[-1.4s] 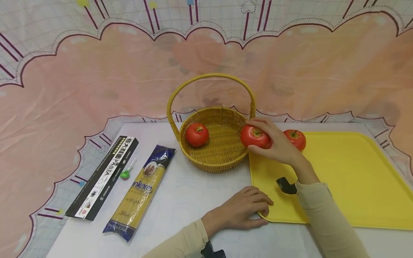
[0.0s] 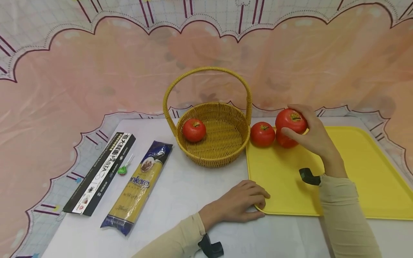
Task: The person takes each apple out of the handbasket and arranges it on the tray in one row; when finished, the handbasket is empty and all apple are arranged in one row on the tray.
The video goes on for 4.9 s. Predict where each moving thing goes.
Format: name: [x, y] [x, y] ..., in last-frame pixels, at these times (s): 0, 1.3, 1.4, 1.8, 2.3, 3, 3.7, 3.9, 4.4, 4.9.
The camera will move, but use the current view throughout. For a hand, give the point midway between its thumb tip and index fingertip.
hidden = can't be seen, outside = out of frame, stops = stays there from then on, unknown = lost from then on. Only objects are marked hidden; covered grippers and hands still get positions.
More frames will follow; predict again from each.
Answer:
red apple: [291, 123] [315, 124] [316, 125] [316, 130] [314, 134] stops
right hand: [280, 118] [306, 116] [308, 116] [308, 121] [305, 125] [304, 126] [299, 118] [288, 118] [263, 124] [243, 128]

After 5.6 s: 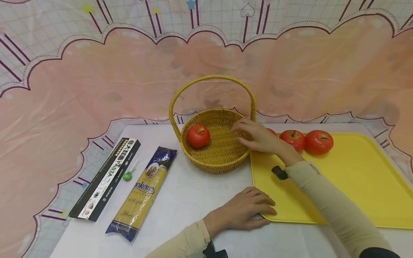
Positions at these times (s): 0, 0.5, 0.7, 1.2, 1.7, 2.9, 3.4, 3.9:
right hand: [229, 136] [218, 139] [213, 140] [205, 140] [198, 139] [194, 144] [195, 147] [194, 150]

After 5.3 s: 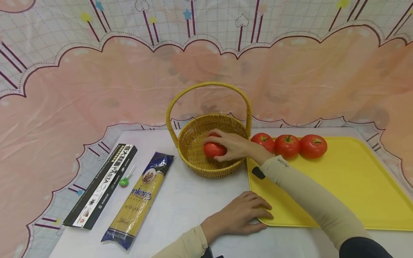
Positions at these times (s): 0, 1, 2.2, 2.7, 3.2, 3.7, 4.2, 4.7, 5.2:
red apple: [215, 147] [230, 147] [252, 143] [263, 142] [277, 138] [288, 138] [297, 136] [306, 134] [313, 132]
right hand: [205, 151] [218, 148] [241, 144] [254, 141] [267, 135] [278, 134] [285, 131] [295, 128] [305, 125]

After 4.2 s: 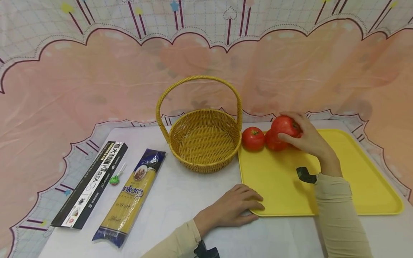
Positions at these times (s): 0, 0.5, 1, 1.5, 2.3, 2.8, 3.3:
red apple: [286, 129] [294, 127] [302, 125] [308, 125] [322, 125] [328, 127] [327, 133]
right hand: [275, 125] [284, 122] [293, 119] [299, 119] [316, 117] [322, 118] [321, 124]

